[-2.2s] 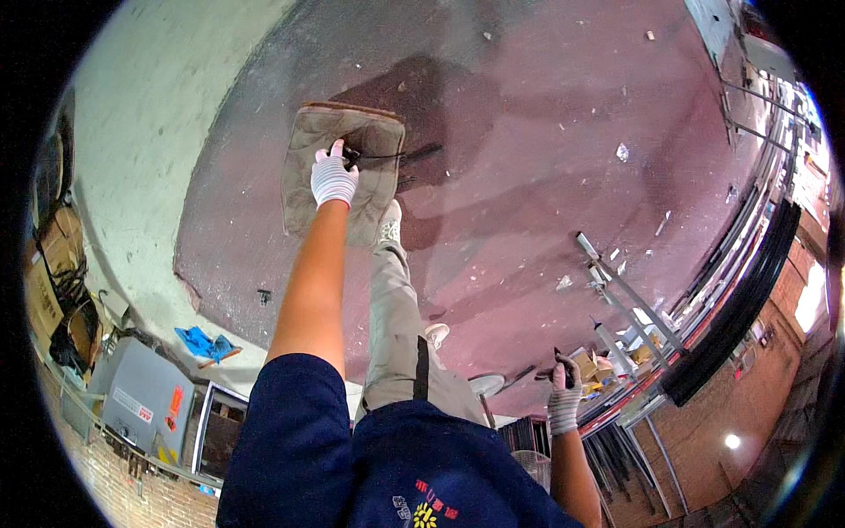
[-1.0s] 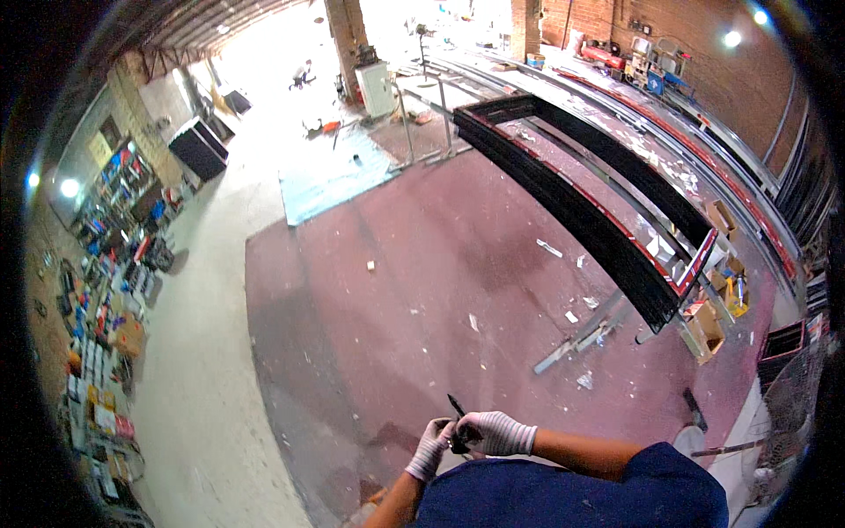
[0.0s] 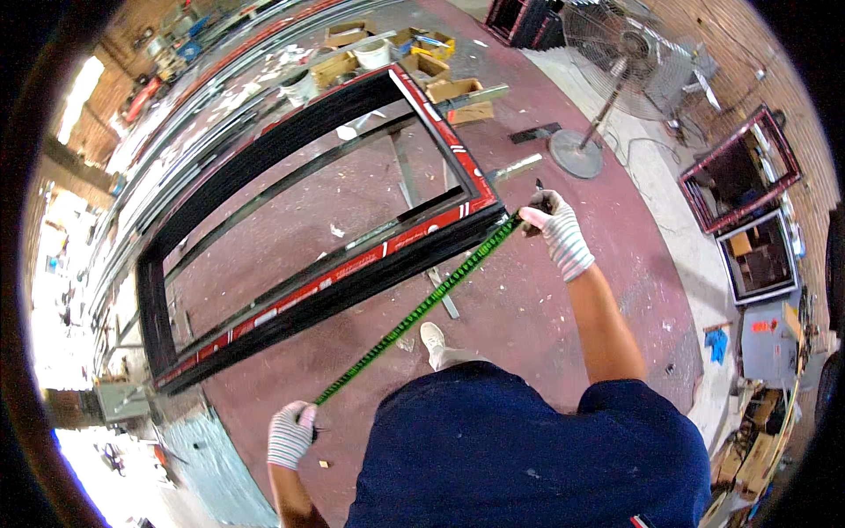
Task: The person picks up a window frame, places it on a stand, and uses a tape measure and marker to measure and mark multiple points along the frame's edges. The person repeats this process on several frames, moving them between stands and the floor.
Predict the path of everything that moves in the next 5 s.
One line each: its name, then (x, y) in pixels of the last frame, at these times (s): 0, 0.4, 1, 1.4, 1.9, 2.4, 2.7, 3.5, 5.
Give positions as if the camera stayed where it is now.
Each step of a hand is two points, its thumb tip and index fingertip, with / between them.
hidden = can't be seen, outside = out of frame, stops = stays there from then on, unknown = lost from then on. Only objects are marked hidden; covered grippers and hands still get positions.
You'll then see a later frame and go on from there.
black tape measure with green blade: (310, 428) (251, 338) (215, 339) (165, 375) (141, 387) (149, 390) (159, 390) stops
black marker pen: (543, 197) (519, 173) (491, 214) (282, 280) (195, 295) (199, 336) stops
left hand: (313, 410)/(310, 411) (259, 327)/(256, 333) (239, 328)/(236, 335) (188, 365)/(189, 369) (163, 382)/(164, 387) (156, 386)/(156, 389) stops
right hand: (524, 208)/(531, 202) (498, 195)/(507, 190) (472, 208)/(481, 199) (277, 283)/(279, 265) (195, 301)/(189, 294) (200, 344)/(199, 332) stops

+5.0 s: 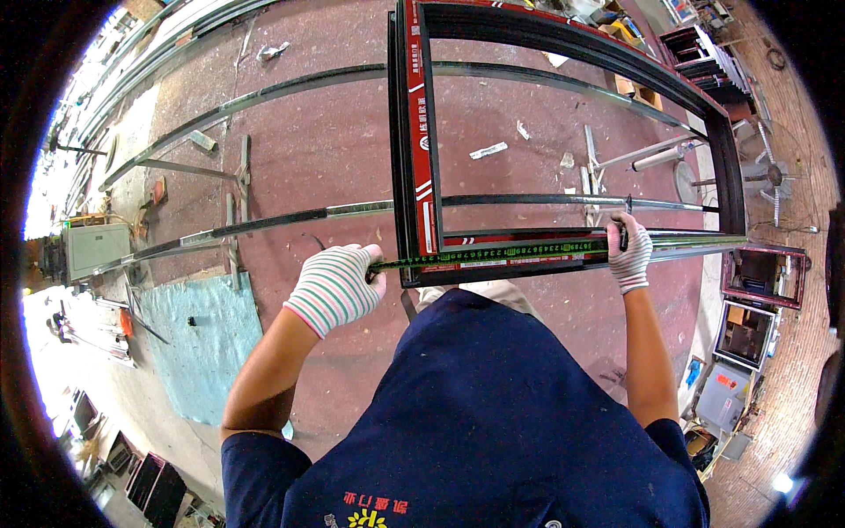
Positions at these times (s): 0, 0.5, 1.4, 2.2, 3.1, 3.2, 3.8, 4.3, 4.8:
black tape measure with green blade: (366, 273) (364, 271) (367, 270) (384, 271) (406, 270) (432, 264) (574, 260) (548, 268) (552, 293)
black marker pen: (625, 228) (624, 230) (624, 230) (624, 230) (613, 232) (614, 229) (616, 224) (677, 249) (708, 253)
left hand: (378, 274)/(371, 266) (375, 273)/(369, 265) (377, 272)/(371, 262) (395, 271)/(386, 261) (414, 270)/(408, 255) (434, 267)/(428, 252) (567, 261)/(553, 247) (563, 251)/(541, 255) (570, 246)/(531, 246)
right hand: (613, 223)/(617, 217) (612, 224)/(616, 217) (611, 225)/(616, 217) (610, 225)/(616, 217) (597, 228)/(606, 222) (596, 228)/(607, 219) (604, 239)/(609, 220) (674, 248)/(672, 224) (699, 249)/(699, 240)

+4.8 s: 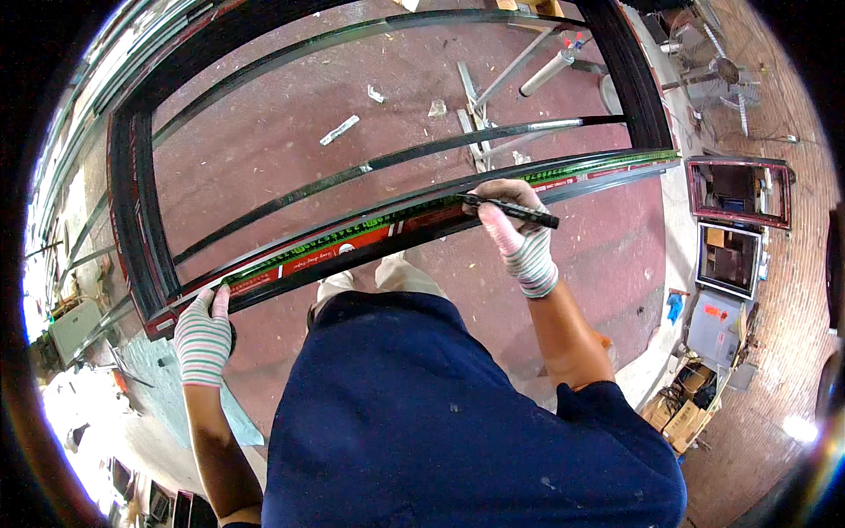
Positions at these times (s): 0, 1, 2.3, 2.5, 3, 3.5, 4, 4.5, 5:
black tape measure with green blade: (224, 334) (228, 333) (307, 354) (398, 292) (527, 295) (627, 219) (626, 203) (610, 163) (611, 162)
black marker pen: (512, 211) (481, 223) (608, 312) (435, 262) (573, 237) (642, 186) (637, 185) (614, 163) (614, 162)
left hand: (222, 284)/(207, 289) (218, 278)/(211, 282) (323, 311)/(325, 321) (380, 227)/(392, 230) (107, 258)/(133, 244) (189, 296)/(218, 296) (206, 276)/(240, 285) (185, 265)/(214, 289) (183, 266)/(208, 293)
right hand: (482, 209)/(485, 191) (453, 221)/(455, 207) (543, 299)/(612, 238) (402, 285)/(424, 205) (549, 260)/(554, 222) (626, 197)/(630, 178) (624, 185)/(626, 168) (594, 164)/(607, 151) (595, 164)/(606, 150)

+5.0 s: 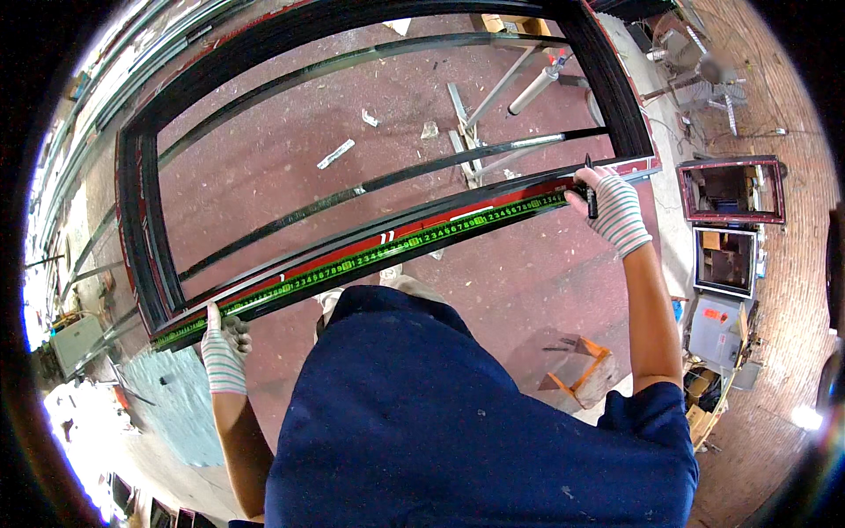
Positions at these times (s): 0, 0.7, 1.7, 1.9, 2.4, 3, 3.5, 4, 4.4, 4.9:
black tape measure with green blade: (582, 197) (598, 232) (539, 197) (536, 193) (535, 189) (524, 227) (428, 303) (314, 331) (323, 345) (323, 328)
black marker pen: (590, 191) (600, 237) (544, 203) (541, 198) (540, 187) (530, 225) (460, 299) (544, 257) (524, 249) (517, 230)
black window frame with red film: (370, 135) (370, 135) (428, 104) (427, 98) (422, 99) (419, 102) (445, 104) stops
left hand: (204, 299)/(228, 322) (253, 233)/(282, 252) (325, 254)/(296, 224) (323, 251)/(294, 221) (328, 246)/(297, 215) (353, 254)/(338, 225) (419, 262)/(428, 266) (337, 285)/(333, 303) (340, 308)/(334, 319) (342, 299)/(336, 311)
right hand: (572, 195)/(583, 181) (579, 230)/(589, 220) (533, 191)/(545, 187) (532, 188)/(544, 184) (533, 179)/(544, 176) (512, 221)/(523, 213) (440, 303)/(439, 272) (536, 242)/(526, 224) (518, 228)/(505, 239) (512, 216)/(503, 223)

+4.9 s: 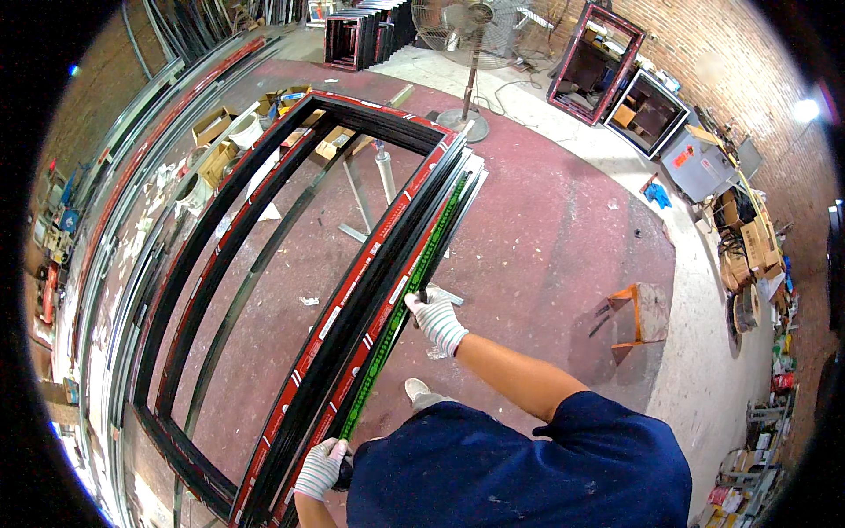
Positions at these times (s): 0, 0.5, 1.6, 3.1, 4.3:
black tape measure with green blade: (341, 473) (327, 475) (319, 454) stops
black marker pen: (422, 298) (442, 250) (381, 322) (368, 327) (369, 326)
left hand: (343, 445)/(348, 456) (323, 443)/(325, 458) (322, 432)/(320, 446) stops
right hand: (408, 293)/(408, 304) (428, 252)/(431, 254) (368, 338)/(360, 329) (362, 347)/(359, 342) (361, 347)/(359, 343)

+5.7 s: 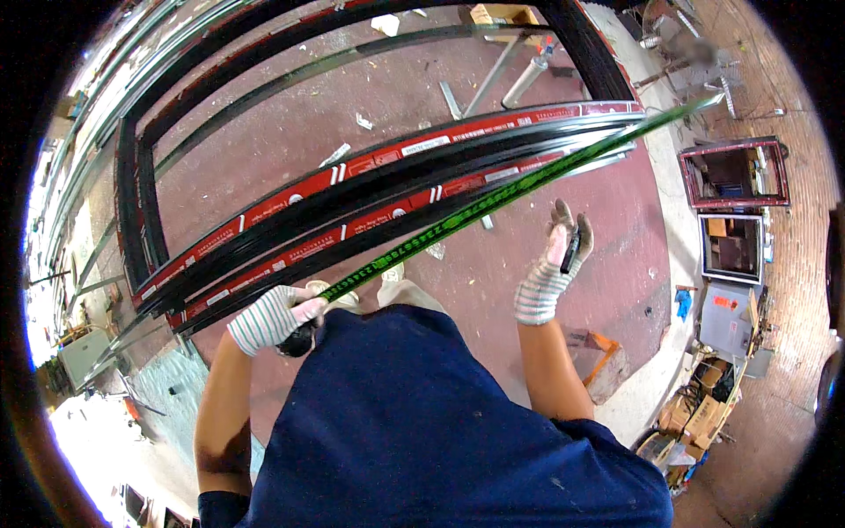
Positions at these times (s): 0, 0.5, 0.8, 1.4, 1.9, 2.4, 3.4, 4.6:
black tape measure with green blade: (297, 338) (364, 288) (425, 295) (531, 206) (537, 193) (519, 187) (517, 186) (529, 194)
black marker pen: (572, 248) (390, 268) (462, 270) (553, 192) (558, 187) (532, 188) (527, 189) (538, 198)
left hand: (326, 302)/(318, 322) (301, 226)/(322, 224) (181, 282)/(209, 276) (226, 294)/(247, 295) (235, 278)/(257, 285) (221, 284)/(244, 299) (221, 284)/(242, 300) (214, 296)/(237, 305)
right hand: (560, 228)/(577, 214) (369, 289)/(373, 246) (441, 296)/(445, 259) (539, 205)/(543, 192) (546, 191)/(551, 177) (515, 187)/(528, 178) (510, 187)/(524, 174) (519, 194)/(532, 179)

